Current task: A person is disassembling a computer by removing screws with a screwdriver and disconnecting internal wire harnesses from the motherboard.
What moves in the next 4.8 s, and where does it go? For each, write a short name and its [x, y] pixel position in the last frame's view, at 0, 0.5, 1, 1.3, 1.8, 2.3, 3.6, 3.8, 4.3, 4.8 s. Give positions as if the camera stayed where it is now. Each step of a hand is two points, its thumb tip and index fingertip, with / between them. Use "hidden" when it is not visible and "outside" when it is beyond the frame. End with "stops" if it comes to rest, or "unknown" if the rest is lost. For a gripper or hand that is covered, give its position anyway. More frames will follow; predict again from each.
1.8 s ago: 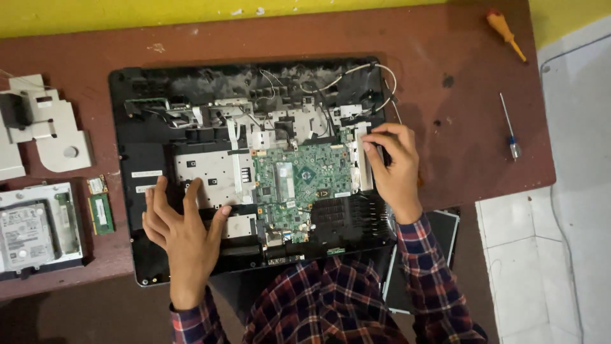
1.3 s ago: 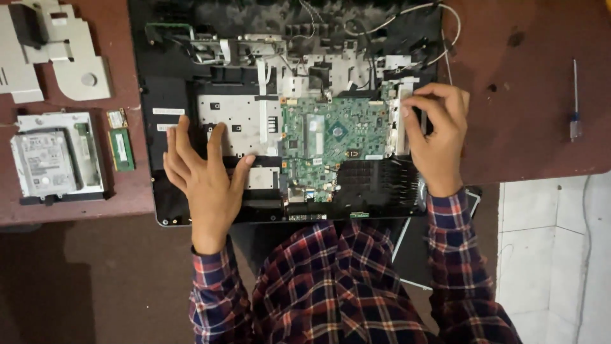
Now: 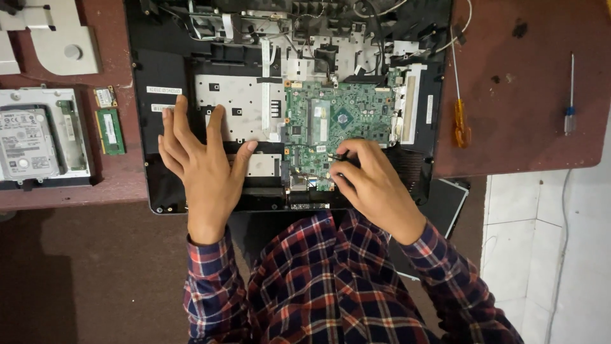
left hand: [255, 142]/[222, 108] [254, 142]/[222, 108] [254, 142]/[221, 109] [256, 141]/[222, 109] [256, 141]/[223, 107] [255, 142]/[222, 108] [255, 141]/[220, 109] [252, 143]/[219, 109] [252, 143]/[218, 109] [238, 140]/[217, 107]
right hand: [334, 176]/[339, 174] [334, 176]/[341, 176] [339, 180]/[340, 177] [341, 178]/[339, 173] [337, 192]/[344, 182] [336, 185]/[342, 184] stops

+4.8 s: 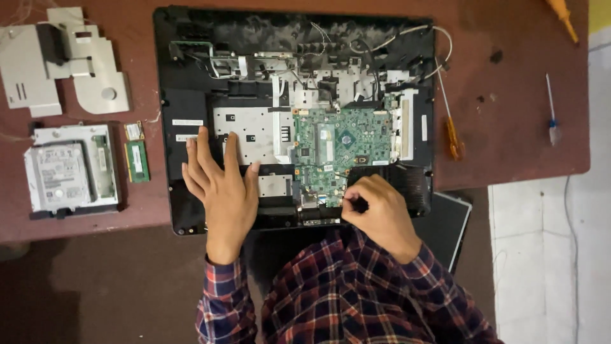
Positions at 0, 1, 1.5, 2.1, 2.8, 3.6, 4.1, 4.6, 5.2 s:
left hand: [255, 163]/[236, 135] [266, 160]/[233, 133] stops

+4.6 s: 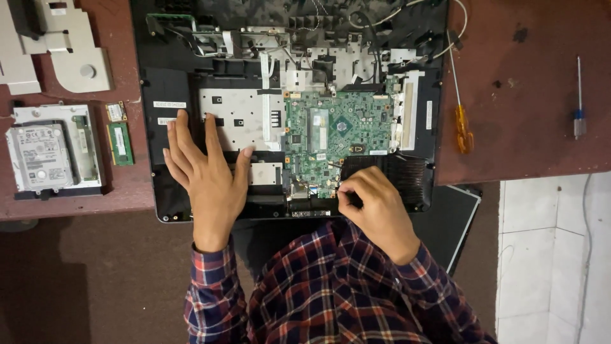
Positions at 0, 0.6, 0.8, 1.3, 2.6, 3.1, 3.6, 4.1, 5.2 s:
left hand: [253, 147]/[212, 118] [254, 146]/[212, 118] [253, 146]/[211, 118] [252, 147]/[209, 118] [252, 147]/[209, 118] [252, 148]/[207, 117] [251, 148]/[205, 118] [253, 146]/[205, 118] [250, 146]/[197, 114]

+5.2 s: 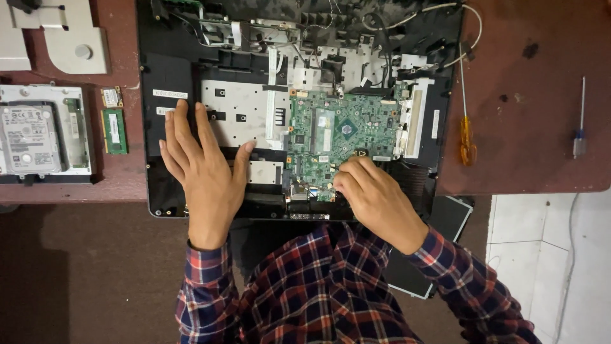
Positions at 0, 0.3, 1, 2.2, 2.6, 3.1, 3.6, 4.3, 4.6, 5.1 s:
left hand: [252, 142]/[199, 105] [252, 142]/[200, 106] [252, 142]/[204, 106] [255, 144]/[215, 108] [317, 169]/[324, 167] [328, 169]/[335, 169] [330, 161]/[330, 163] [331, 162]/[329, 162] [331, 162]/[331, 161] [332, 172]/[335, 160]
right hand: [339, 183]/[343, 187] [342, 187]/[345, 190] [341, 195]/[345, 190] [335, 173]/[342, 166] [368, 192]/[373, 182] [354, 199]/[360, 189] [352, 196]/[357, 186] [345, 200]/[356, 181] stops

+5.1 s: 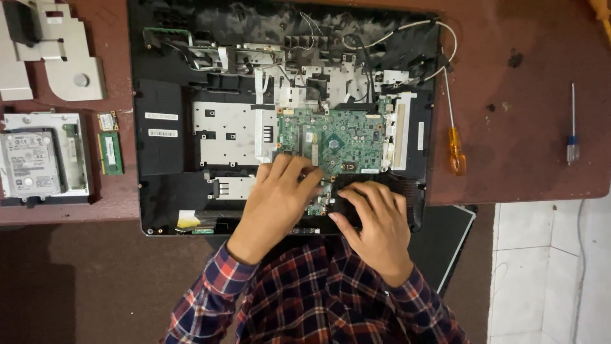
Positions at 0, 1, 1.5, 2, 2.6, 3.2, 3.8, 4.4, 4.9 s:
left hand: [316, 188]/[319, 177] [317, 188]/[317, 184] [313, 187]/[314, 184] [313, 179]/[314, 183] [317, 182]/[315, 185] [313, 182]/[311, 182] [314, 181]/[310, 188] [313, 180]/[313, 184] [310, 175]/[311, 186]

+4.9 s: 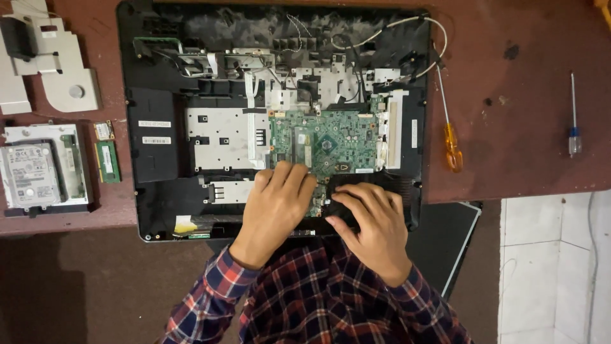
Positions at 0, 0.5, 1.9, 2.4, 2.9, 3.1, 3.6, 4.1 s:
left hand: [304, 175]/[305, 186] [306, 177]/[308, 180] [331, 218]/[306, 186] [344, 230]/[309, 187] stops
right hand: [327, 216]/[333, 197] [326, 214]/[334, 198] [346, 194]/[336, 180] [338, 179]/[321, 181] [335, 179]/[318, 179] [333, 179]/[318, 178] [334, 176]/[318, 179] [328, 196]/[330, 185]

